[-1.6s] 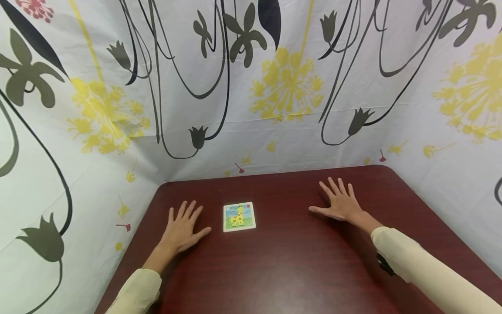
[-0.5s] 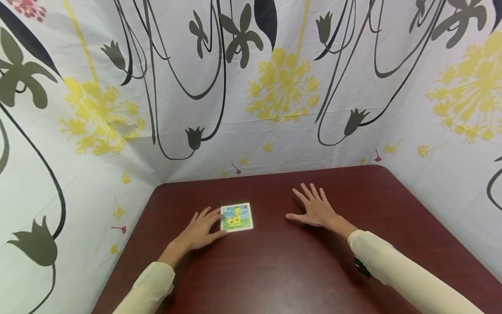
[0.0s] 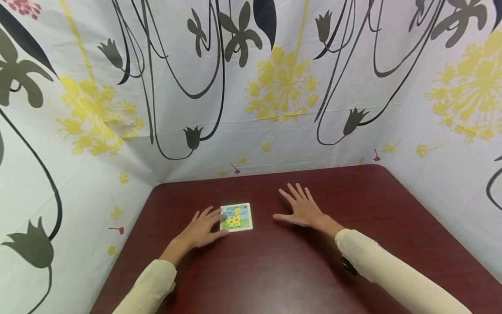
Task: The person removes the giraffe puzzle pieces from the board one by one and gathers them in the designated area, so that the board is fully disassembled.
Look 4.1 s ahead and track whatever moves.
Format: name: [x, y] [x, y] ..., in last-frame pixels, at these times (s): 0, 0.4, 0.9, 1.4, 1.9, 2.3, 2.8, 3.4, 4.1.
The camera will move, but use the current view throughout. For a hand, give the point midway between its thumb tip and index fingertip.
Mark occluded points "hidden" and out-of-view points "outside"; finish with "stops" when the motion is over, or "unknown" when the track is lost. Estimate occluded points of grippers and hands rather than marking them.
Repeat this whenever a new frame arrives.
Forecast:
light blue sky corner puzzle piece: [227, 210] [227, 210] [227, 210] [227, 210] [227, 210] [228, 209] [228, 209] [229, 207] [255, 199]
right hand: [283, 203] [274, 205] [258, 205] [244, 207] [237, 208] [235, 210] [235, 209] [236, 204] [261, 195]

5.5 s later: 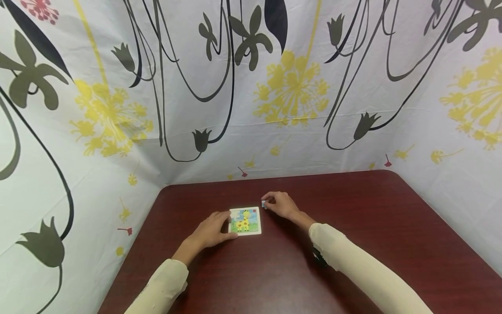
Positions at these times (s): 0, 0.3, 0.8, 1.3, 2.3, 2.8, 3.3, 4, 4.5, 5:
giraffe head puzzle piece: [245, 213] [245, 213] [245, 213] [243, 212] [243, 212] [245, 211] [259, 202] [277, 201] stops
right hand: [268, 202] [264, 205] [253, 209] [246, 213] [246, 211] [249, 206] [265, 198] [282, 197] [282, 199] [278, 199]

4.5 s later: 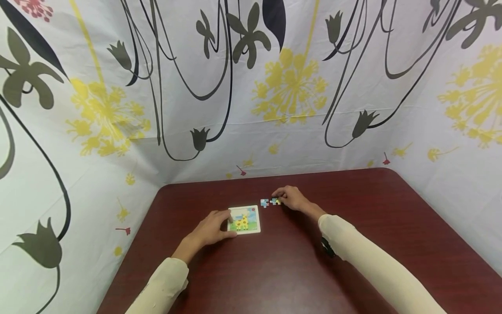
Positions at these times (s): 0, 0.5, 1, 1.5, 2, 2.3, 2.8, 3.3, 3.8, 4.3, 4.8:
blue corner puzzle piece with red mark: [252, 210] [252, 210] [252, 210] [252, 210] [252, 211] [253, 211] [253, 210] [252, 209] [252, 208] [265, 201] [283, 197]
right hand: [281, 197] [277, 198] [269, 203] [259, 208] [254, 213] [254, 214] [254, 214] [254, 208] [255, 205] [269, 197] [287, 193]

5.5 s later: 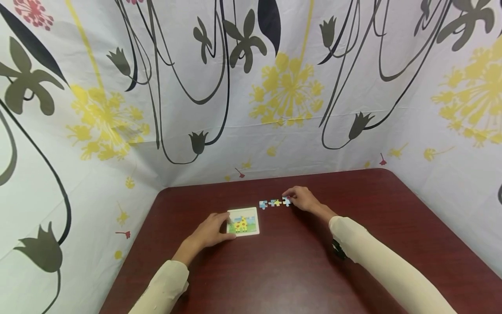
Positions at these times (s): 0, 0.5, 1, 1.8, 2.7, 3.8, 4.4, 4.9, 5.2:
blue-green edge puzzle piece with yellow patch: [235, 222] [235, 222] [235, 222] [235, 222] [235, 222] [235, 221] [238, 217] [253, 212] [260, 211]
right hand: [291, 197] [291, 197] [284, 199] [265, 208] [242, 220] [241, 220] [246, 214] [261, 209] [268, 207]

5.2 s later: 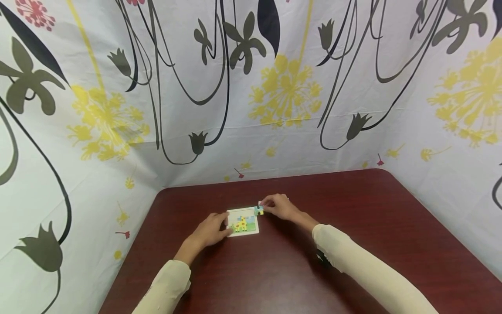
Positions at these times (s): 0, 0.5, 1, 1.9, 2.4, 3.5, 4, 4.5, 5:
right hand: [267, 207] [271, 209] [271, 210] [256, 214] [250, 217] [246, 220] [246, 219] [247, 214] [251, 211]

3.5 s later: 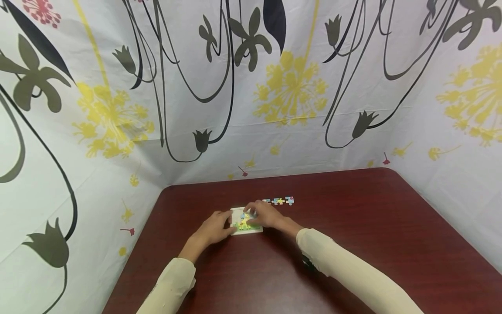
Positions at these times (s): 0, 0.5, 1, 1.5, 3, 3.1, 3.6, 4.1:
yellow giraffe body puzzle piece: [247, 218] [248, 217] [247, 216] [250, 214] [279, 211] [278, 211] [279, 213] hidden
right hand: [250, 218] [250, 217] [251, 213] [255, 209] [285, 205] [285, 205] [283, 205] [274, 209]

